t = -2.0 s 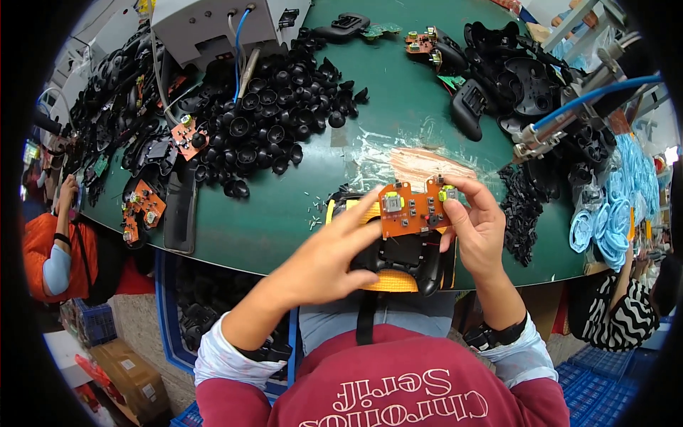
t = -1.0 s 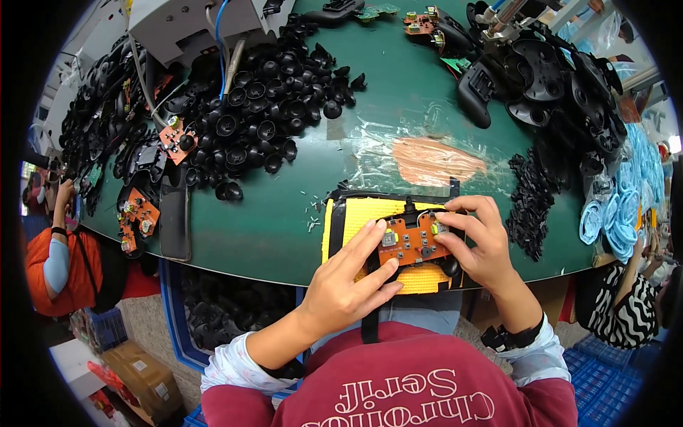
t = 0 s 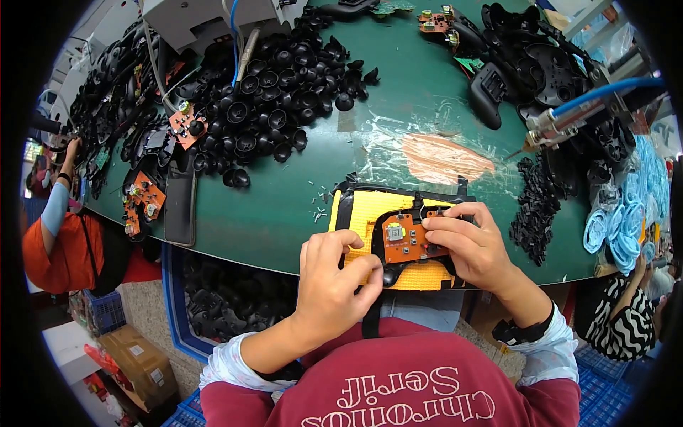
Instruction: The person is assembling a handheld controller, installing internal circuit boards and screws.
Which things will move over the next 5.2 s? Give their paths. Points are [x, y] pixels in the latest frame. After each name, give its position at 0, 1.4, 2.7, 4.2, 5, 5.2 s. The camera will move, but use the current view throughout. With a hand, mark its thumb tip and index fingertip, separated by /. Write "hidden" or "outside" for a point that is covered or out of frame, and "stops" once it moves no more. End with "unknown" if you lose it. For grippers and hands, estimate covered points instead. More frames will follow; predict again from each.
orange circuit board: [412, 238] [425, 244] stops
black thumbstick cap: hidden [258, 184] [373, 230] [384, 231] stops
black controller front shell: hidden hidden hidden [555, 164] [459, 217] [443, 220]
left hand: [371, 273]/[374, 264] [263, 190]/[264, 168] [370, 244]/[371, 219] [328, 236]/[324, 215] [430, 241]/[436, 197] [377, 233]/[368, 183]
right hand: [442, 245]/[434, 233] [478, 205]/[482, 196] [451, 237]/[455, 225] [563, 188]/[561, 179] [476, 250]/[505, 179] [459, 246]/[475, 190]

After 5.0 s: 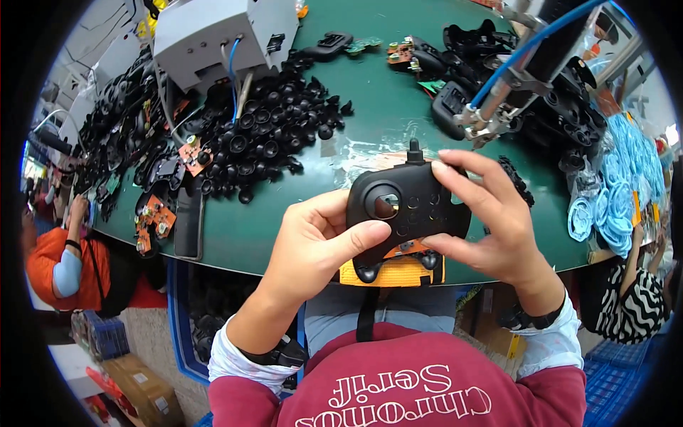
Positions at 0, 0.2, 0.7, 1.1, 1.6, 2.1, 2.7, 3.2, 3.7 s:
black controller back shell: [399, 259] [399, 259] [402, 262] [404, 265] [408, 268] [398, 235] [378, 256] [393, 229] [386, 241]
black controller front shell: [408, 207] [406, 219] [393, 242] [392, 242] [407, 259] [398, 244] [377, 267] [393, 242] hidden
pneumatic screwdriver with blue hose: [528, 64] [528, 64] [528, 64] [528, 64] [528, 64] [528, 64] [528, 64] [528, 64] [511, 47]
left hand: [383, 227]/[388, 195] [348, 233]/[340, 195] [379, 265]/[361, 219] [379, 267]/[360, 217] [399, 280]/[395, 247] [375, 252]/[367, 223] [361, 281]/[356, 251] [361, 253]/[370, 240] [373, 260]/[410, 240]
right hand: [434, 238]/[436, 168] [425, 241]/[427, 188] [409, 264]/[406, 221] [409, 265]/[404, 221] [415, 274]/[419, 248] [418, 263]/[429, 203] [411, 275]/[409, 249] [425, 250]/[420, 235] outside

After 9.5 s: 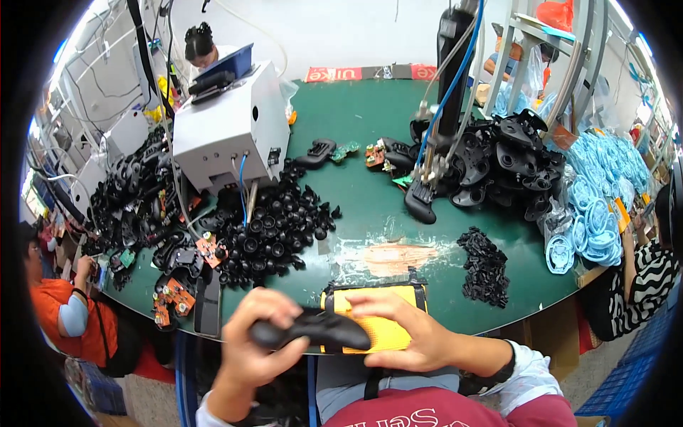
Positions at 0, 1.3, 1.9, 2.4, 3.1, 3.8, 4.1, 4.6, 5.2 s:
orange circuit board: [376, 155] [470, 136] [503, 176] [413, 291] [371, 305] [357, 319] [360, 319] [370, 322] [380, 315]
black controller back shell: [401, 155] [477, 97] [521, 127] [474, 268] [398, 335] stops
small black plastic button piece: hidden hidden hidden hidden hidden hidden hidden [460, 294] [404, 322]
left hand: [305, 349]/[291, 324] [357, 346]/[364, 340] [374, 354]/[381, 345] [425, 309]/[426, 290] [377, 316]/[380, 308] [348, 306]/[356, 316] [349, 309]/[356, 317] [360, 318]/[366, 321] [386, 324]/[383, 309]
right hand: [367, 357]/[358, 314] [478, 112]/[480, 112] [530, 147]/[532, 143] [493, 290]/[476, 280] [400, 312]/[402, 301] [481, 282]/[483, 279] [463, 296]/[466, 293] [458, 297]/[461, 293] [410, 321]/[407, 316]

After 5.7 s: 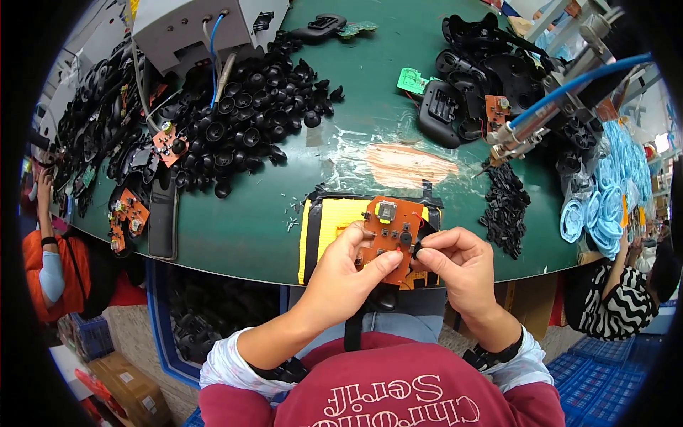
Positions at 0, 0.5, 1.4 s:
orange circuit board: [390, 239] [392, 230] [401, 209]
left hand: [398, 253]/[392, 232] [395, 252]/[378, 238] [364, 275]/[358, 199]
right hand: [420, 254]/[422, 245] [412, 253]/[416, 247] [428, 206]/[423, 175]

